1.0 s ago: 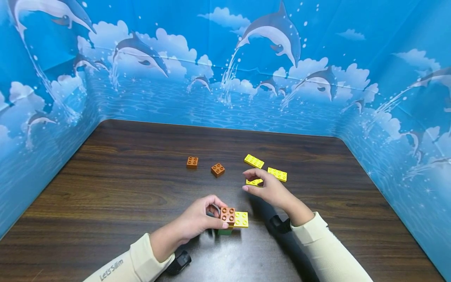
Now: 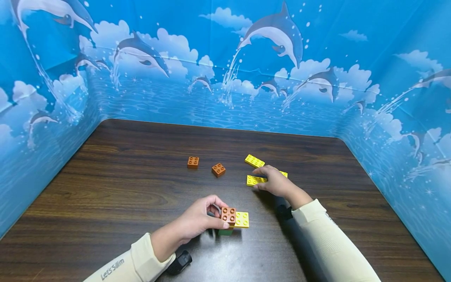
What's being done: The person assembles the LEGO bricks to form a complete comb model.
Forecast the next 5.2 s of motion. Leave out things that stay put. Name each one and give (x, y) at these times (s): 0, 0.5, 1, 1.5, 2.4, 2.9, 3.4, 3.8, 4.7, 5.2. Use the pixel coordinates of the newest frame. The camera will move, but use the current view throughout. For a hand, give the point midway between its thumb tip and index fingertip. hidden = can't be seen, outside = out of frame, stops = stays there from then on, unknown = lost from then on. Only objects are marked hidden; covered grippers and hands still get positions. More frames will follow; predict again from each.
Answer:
yellow 2x4 LEGO plate: (256, 181) (257, 181) (256, 181) (254, 181) (246, 189) (244, 200) (241, 208) (239, 212) stops
right hand: (249, 180) (251, 182) (251, 183) (248, 183) (241, 191) (238, 202) (236, 210) (233, 214) stops

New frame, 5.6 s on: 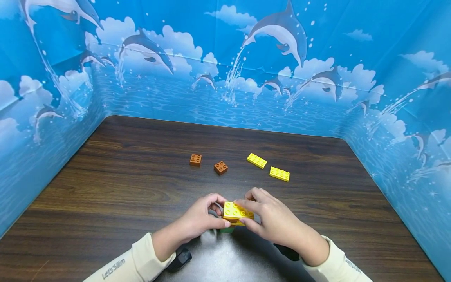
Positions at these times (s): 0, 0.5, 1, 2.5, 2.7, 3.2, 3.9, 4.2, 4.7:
left hand: (224, 214) (224, 210) (224, 210) (224, 212) (223, 212) (219, 205) (209, 169) (211, 165) (215, 164)

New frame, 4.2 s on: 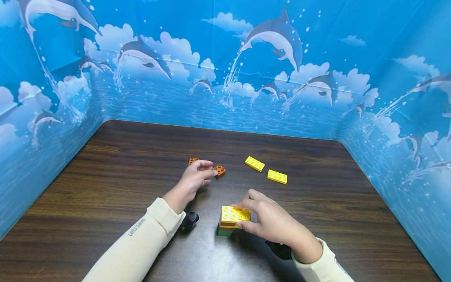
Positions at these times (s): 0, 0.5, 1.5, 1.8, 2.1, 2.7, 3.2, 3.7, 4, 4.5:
brown 2x2 LEGO brick: (219, 170) (219, 170) (220, 170) (220, 170) (220, 170) (218, 167) (218, 168) (220, 171) (220, 174) (224, 184)
left hand: (209, 168) (213, 167) (214, 171) (215, 171) (214, 172) (212, 168) (212, 167) (213, 171) (214, 174) (217, 185)

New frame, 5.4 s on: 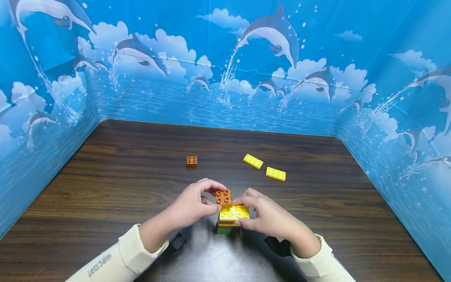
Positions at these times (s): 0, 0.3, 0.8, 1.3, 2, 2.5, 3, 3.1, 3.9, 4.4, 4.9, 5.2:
brown 2x2 LEGO brick: (223, 198) (225, 203) (225, 207) stops
left hand: (218, 199) (220, 204) (220, 208) (222, 211) stops
right hand: (229, 215) (229, 216) (229, 216) (229, 216) (228, 215) (227, 211) (227, 211) (228, 211) (229, 212) (232, 200) (248, 180) (255, 172)

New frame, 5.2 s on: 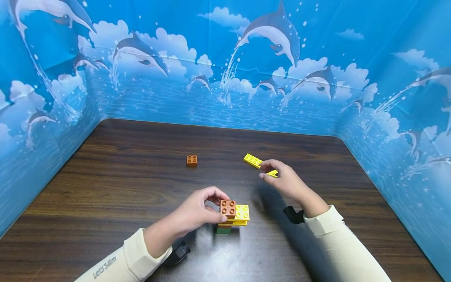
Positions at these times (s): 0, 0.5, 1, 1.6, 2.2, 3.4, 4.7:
yellow 2x4 LEGO plate: (273, 173) (273, 173) (273, 173) (276, 173) (276, 172) (265, 168) (243, 197)
right hand: (255, 171) (263, 166) (268, 168) (270, 170) (269, 173) (257, 171) (237, 198)

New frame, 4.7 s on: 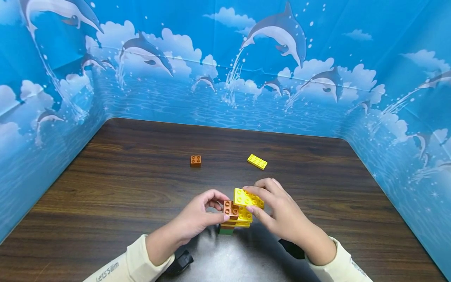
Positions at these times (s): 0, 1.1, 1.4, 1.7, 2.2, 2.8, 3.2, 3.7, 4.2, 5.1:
yellow 2x4 LEGO plate: (249, 199) (241, 206) stops
left hand: (224, 209) (224, 209) (224, 209) (224, 209) (224, 208) (225, 206) (225, 207) (224, 207) (224, 207) (194, 167)
right hand: (241, 200) (231, 208) (230, 209) (229, 209) (229, 210) (233, 210) stops

